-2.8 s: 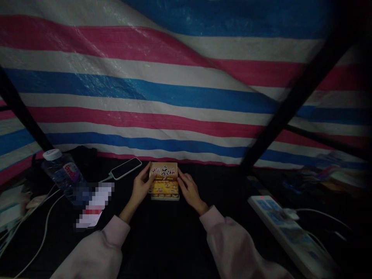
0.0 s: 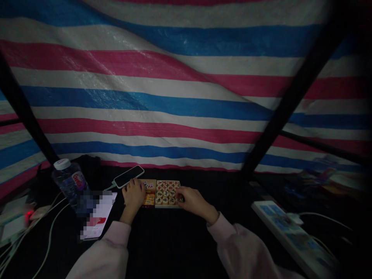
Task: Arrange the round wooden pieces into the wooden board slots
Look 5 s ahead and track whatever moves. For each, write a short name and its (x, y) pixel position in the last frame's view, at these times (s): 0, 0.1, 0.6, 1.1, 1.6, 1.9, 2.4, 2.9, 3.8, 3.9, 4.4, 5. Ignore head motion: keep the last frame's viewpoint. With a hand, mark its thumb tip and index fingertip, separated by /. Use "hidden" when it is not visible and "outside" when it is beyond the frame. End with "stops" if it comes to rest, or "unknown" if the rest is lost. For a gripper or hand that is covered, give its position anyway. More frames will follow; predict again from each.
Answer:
round wooden chess piece: (178, 200) hidden hidden hidden hidden hidden (180, 192) (180, 191) (185, 183) (183, 182) (179, 180) (179, 179)
right hand: (179, 201)/(177, 199) (180, 200)/(179, 201) (178, 202)/(178, 201) (176, 203)/(175, 194) (178, 198)/(175, 194) (179, 201)/(178, 194) (181, 194)/(180, 187) (177, 201)/(176, 194) (186, 183)/(185, 178) (187, 185)/(185, 182) (185, 178)/(182, 172) (181, 183)/(179, 172)

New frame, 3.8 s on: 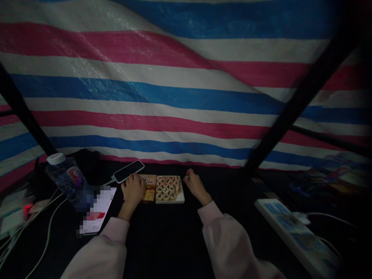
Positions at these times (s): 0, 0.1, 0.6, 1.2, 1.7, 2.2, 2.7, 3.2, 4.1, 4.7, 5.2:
round wooden chess piece: (186, 179) (184, 178) (180, 175) (180, 174) (181, 176) stops
right hand: (187, 179)/(186, 174) (188, 181)/(186, 178) (186, 174)/(183, 167) (182, 179)/(180, 168) (183, 177)/(179, 173) (183, 177)/(178, 171) (183, 178)/(180, 175) (182, 178)/(180, 174) (183, 191)/(179, 190) (179, 194)/(176, 189) (173, 197)/(171, 193)

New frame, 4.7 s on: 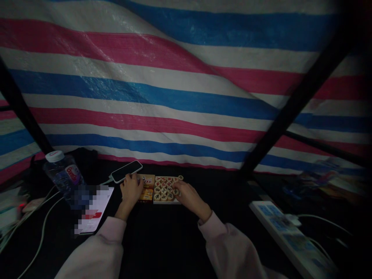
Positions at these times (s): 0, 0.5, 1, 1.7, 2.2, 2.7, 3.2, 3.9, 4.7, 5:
round wooden chess piece: (170, 197) (171, 196) (179, 188) (188, 179) stops
round wooden chess piece: (164, 197) (164, 197) (164, 197) (164, 197) (164, 197) (164, 197) (164, 197) (163, 195) (171, 185) (180, 182)
right hand: (176, 195)/(173, 190) (170, 197)/(169, 194) (169, 198)/(170, 190) (188, 181)/(186, 175) (186, 182)/(184, 171) (185, 180)/(184, 173) (181, 180)/(179, 175) (163, 196)/(163, 192) (169, 191)/(170, 182) (194, 182)/(193, 177)

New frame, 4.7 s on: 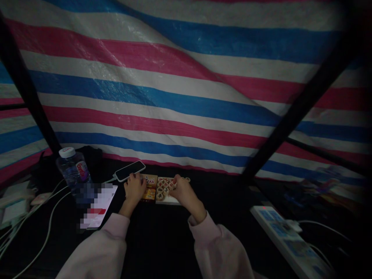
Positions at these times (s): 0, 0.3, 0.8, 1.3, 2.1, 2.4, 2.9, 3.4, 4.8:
round wooden chess piece: (174, 186) (182, 184) (192, 181) stops
round wooden chess piece: (160, 196) (160, 196) (160, 196) (160, 196) (159, 196) (162, 191) (166, 184) (199, 186) (198, 181)
right hand: (172, 192)/(173, 183) (196, 184)/(195, 180) (194, 182)/(195, 173) (196, 181)/(197, 173) (159, 199)/(159, 194) unknown

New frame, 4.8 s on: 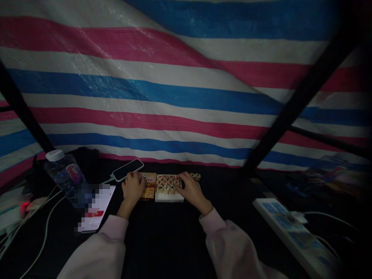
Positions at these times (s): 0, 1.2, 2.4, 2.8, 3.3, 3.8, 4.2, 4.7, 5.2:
round wooden chess piece: (177, 188) (178, 188) (185, 181) (185, 181) hidden hidden hidden hidden hidden
round wooden chess piece: (171, 188) (171, 188) (171, 188) (171, 188) (171, 188) (172, 188) (172, 189) (172, 189) (187, 176)
right hand: (177, 184)/(176, 179) (178, 192)/(179, 188) (185, 184)/(184, 180) (188, 186)/(184, 180) (177, 194)/(178, 190) (174, 192)/(175, 189) (171, 193)/(172, 189) (173, 194)/(173, 188) (185, 178)/(188, 173)

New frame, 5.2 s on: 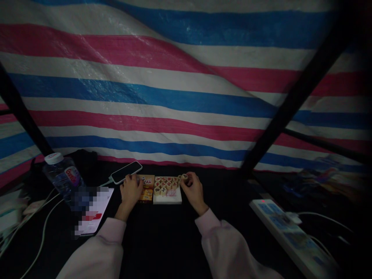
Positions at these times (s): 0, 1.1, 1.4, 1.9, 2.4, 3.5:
round wooden chess piece: (163, 190) (163, 190) (163, 190) (163, 190) (179, 178) (192, 182)
right hand: (182, 180)/(185, 175) (188, 184)/(187, 177) (176, 186)/(175, 184) (164, 193)/(165, 190) (178, 180)/(180, 178) (194, 187)/(189, 175)

